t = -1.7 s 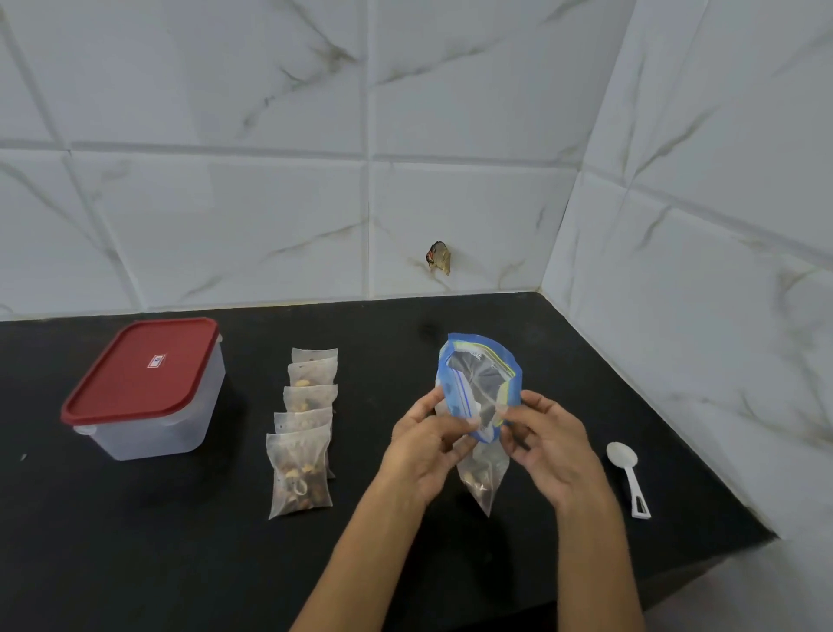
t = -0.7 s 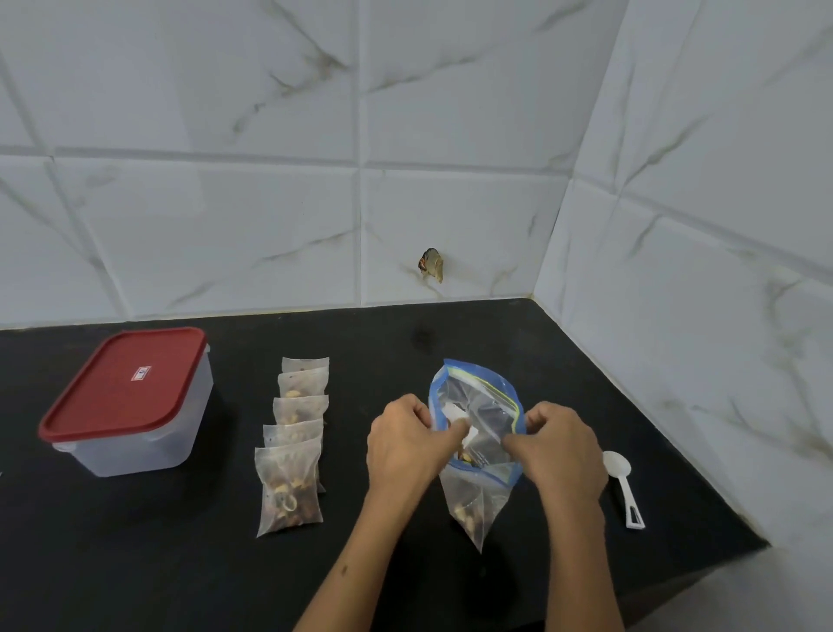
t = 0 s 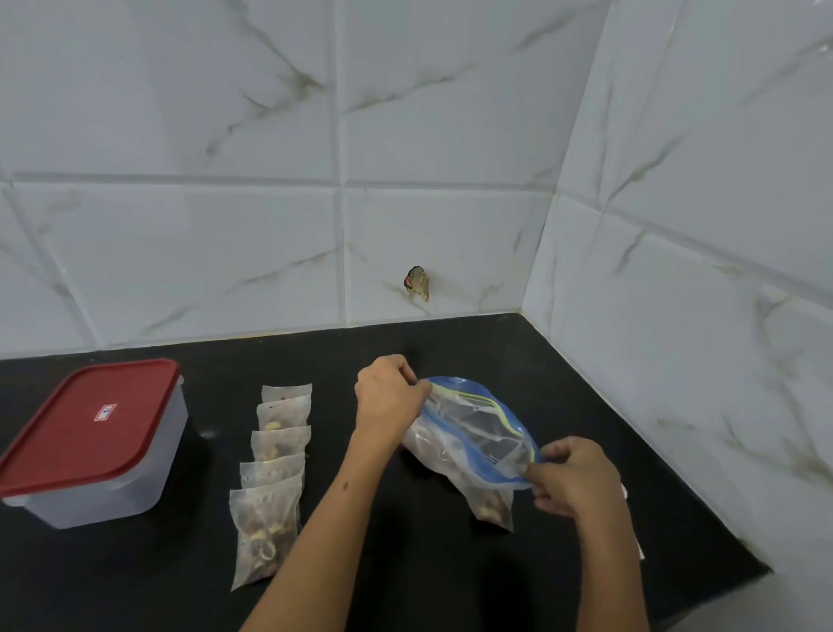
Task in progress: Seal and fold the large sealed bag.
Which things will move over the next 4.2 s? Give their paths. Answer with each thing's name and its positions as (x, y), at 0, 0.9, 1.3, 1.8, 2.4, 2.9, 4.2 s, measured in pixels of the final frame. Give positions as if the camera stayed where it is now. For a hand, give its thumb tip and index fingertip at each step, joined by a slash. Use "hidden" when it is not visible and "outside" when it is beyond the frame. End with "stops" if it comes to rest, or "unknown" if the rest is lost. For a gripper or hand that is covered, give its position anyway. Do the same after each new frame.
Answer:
large zip bag with blue seal: (471, 450) (418, 472) (430, 465) (428, 457) (453, 463) (441, 448) (446, 445)
left hand: (423, 381)/(417, 386) (367, 397)/(365, 424) (390, 516)/(383, 456) (388, 518)/(389, 471) (527, 411)/(483, 357) (471, 366)/(466, 372) (399, 511)/(376, 421)
right hand: (520, 470)/(537, 463) (363, 437)/(369, 414) (387, 417)/(386, 414) (395, 386)/(386, 369) (506, 513)/(491, 490) (505, 498)/(497, 503) (508, 431)/(512, 394)

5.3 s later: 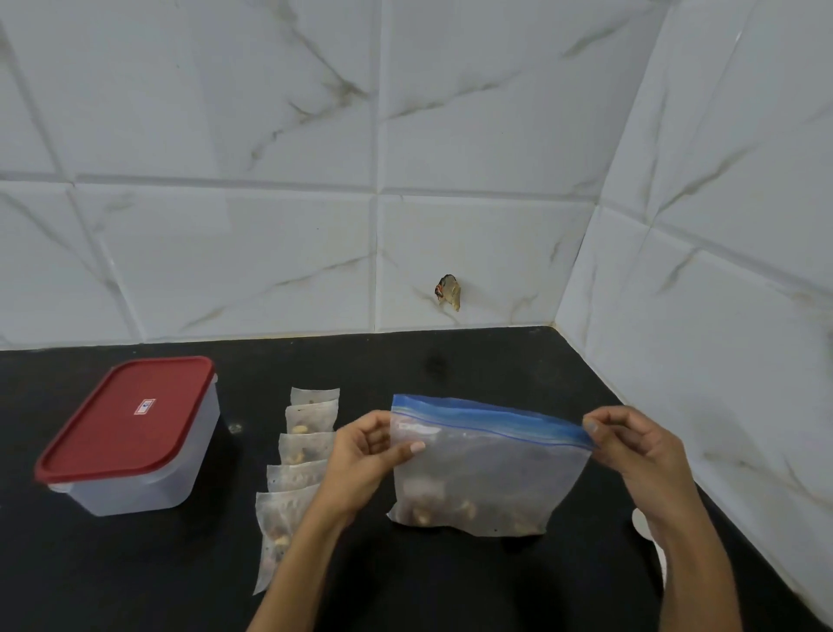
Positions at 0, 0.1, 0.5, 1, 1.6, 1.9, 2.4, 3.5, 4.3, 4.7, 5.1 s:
large zip bag with blue seal: (484, 469) (486, 468) (477, 482) (478, 484) (479, 485) (481, 489) (483, 488) (466, 462) (474, 464) (481, 471) (484, 467)
left hand: (421, 453)/(414, 426) (421, 447)/(419, 431) (425, 446)/(425, 423) (408, 421)/(415, 416) (410, 419)/(416, 422) (432, 429)/(417, 419) (433, 434)/(413, 409) (439, 454)/(389, 367) (558, 433)/(567, 402) (551, 425)/(566, 430) (546, 423)/(560, 426)
right hand: (579, 415)/(579, 418) (563, 411)/(574, 395) (428, 418)/(427, 414) (418, 428)/(416, 416) (429, 429)/(426, 411) (422, 427)/(424, 421) (442, 430)/(437, 420) (540, 440)/(533, 432) (563, 451)/(563, 407) (524, 543)/(526, 528) (553, 483)/(556, 454)

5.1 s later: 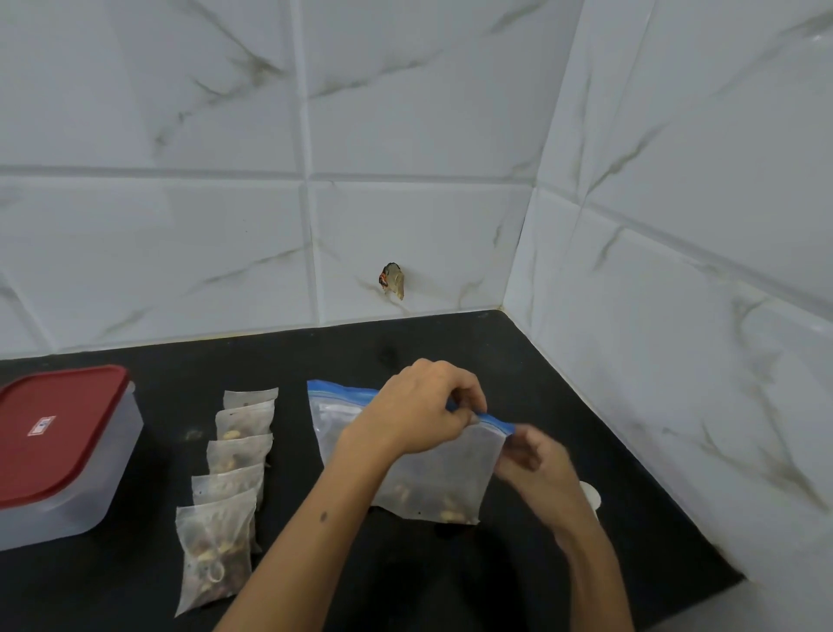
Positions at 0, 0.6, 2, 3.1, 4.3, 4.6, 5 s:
large zip bag with blue seal: (414, 459) (418, 458) (430, 460) (423, 473) (430, 411) (422, 471) (406, 540)
left hand: (472, 409)/(486, 411) (481, 412)/(480, 408) (374, 415)/(370, 397) (375, 412)/(380, 414) (371, 345)/(376, 339) (350, 440)/(363, 437) (335, 535)/(328, 507)
right hand: (485, 467)/(487, 438) (484, 427)/(486, 412) (511, 437)/(510, 408) (414, 425)/(414, 413) (511, 369)/(512, 368) (499, 459)/(491, 457) (466, 557)/(487, 550)

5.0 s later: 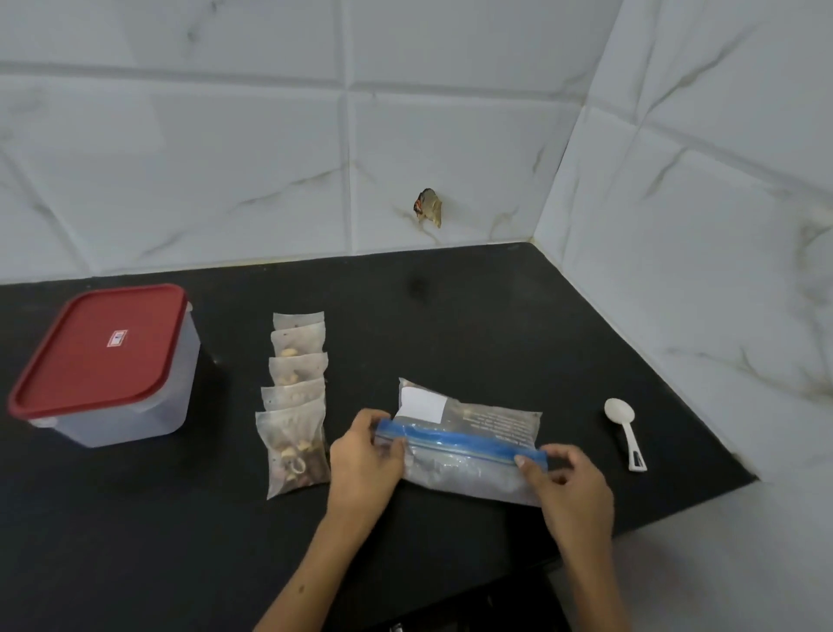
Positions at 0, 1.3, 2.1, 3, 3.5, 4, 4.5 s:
large zip bag with blue seal: (465, 443) (461, 455) (460, 429) (467, 411) (472, 406) (461, 408) (541, 417)
left hand: (400, 438)/(391, 414) (414, 496)/(420, 479) (403, 456)/(424, 450) (427, 382)/(447, 375) (446, 376)/(444, 392) (422, 428)/(438, 384) (508, 354)/(495, 348)
right hand: (520, 456)/(538, 452) (473, 500)/(482, 490) (497, 467)/(490, 478) (501, 388)/(486, 376) (456, 425)/(482, 375) (488, 433)/(486, 383) (583, 433)/(573, 430)

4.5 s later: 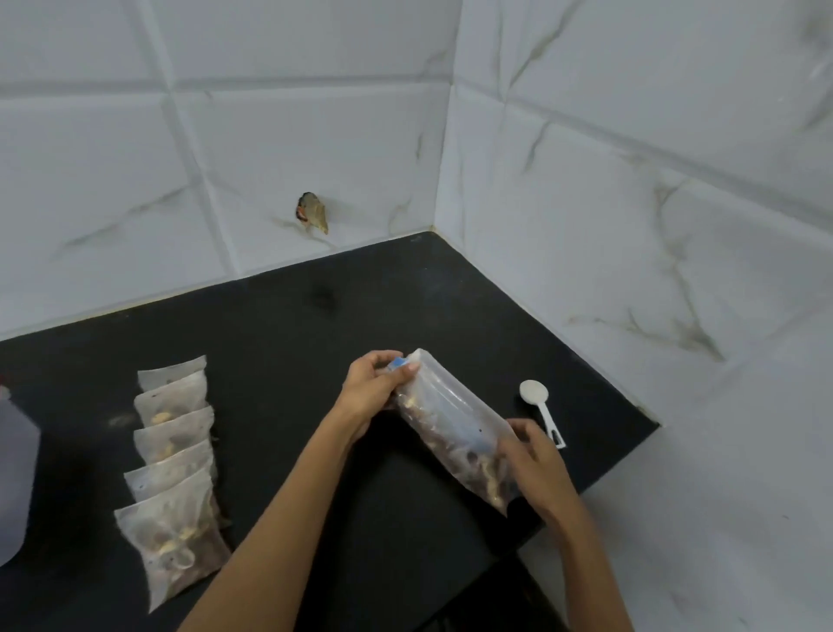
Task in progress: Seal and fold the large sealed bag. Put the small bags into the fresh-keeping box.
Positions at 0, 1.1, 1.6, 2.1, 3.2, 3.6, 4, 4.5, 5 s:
large zip bag with blue seal: (456, 427) (489, 426) (410, 449) stops
left hand: (416, 363)/(405, 357) (477, 374)/(467, 342) outside outside outside outside outside outside outside/(15, 420)
right hand: (499, 433)/(489, 433) (495, 433)/(505, 404) (59, 360)/(79, 345) outside outside outside outside outside (152, 416)/(157, 388)

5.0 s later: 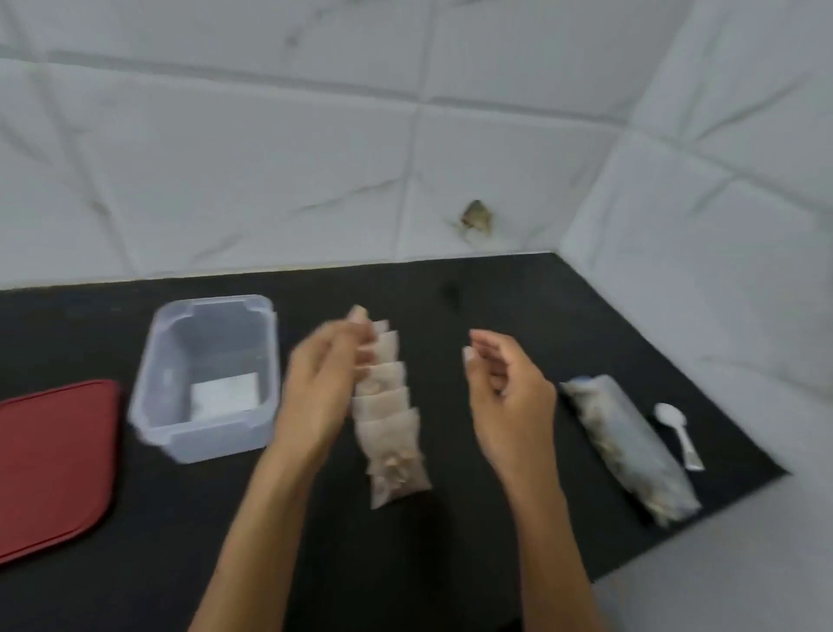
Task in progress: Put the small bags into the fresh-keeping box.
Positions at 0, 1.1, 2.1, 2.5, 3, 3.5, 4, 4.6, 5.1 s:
large zip bag with blue seal: (630, 447) (536, 356) (212, 385) (216, 374) (222, 382) (227, 390) stops
small bags of nuts: (393, 457) (393, 457) (393, 457) (393, 457) (393, 457) (401, 456) (394, 434) (232, 330) (215, 371)
left hand: (357, 313)/(380, 332) (510, 341)/(499, 338) (181, 347)/(187, 320) (199, 404)/(213, 380) (262, 337)/(262, 310) (393, 449)/(378, 448) (378, 428)/(371, 423) (207, 314)/(199, 336) (189, 275)/(210, 327)
right hand: (469, 352)/(466, 331) (542, 339)/(525, 345) (221, 337)/(231, 327) (218, 382)/(230, 372) (292, 346)/(284, 323) (407, 440)/(417, 444) (405, 415)/(409, 426) (244, 326)/(256, 311) (210, 350)/(219, 359)

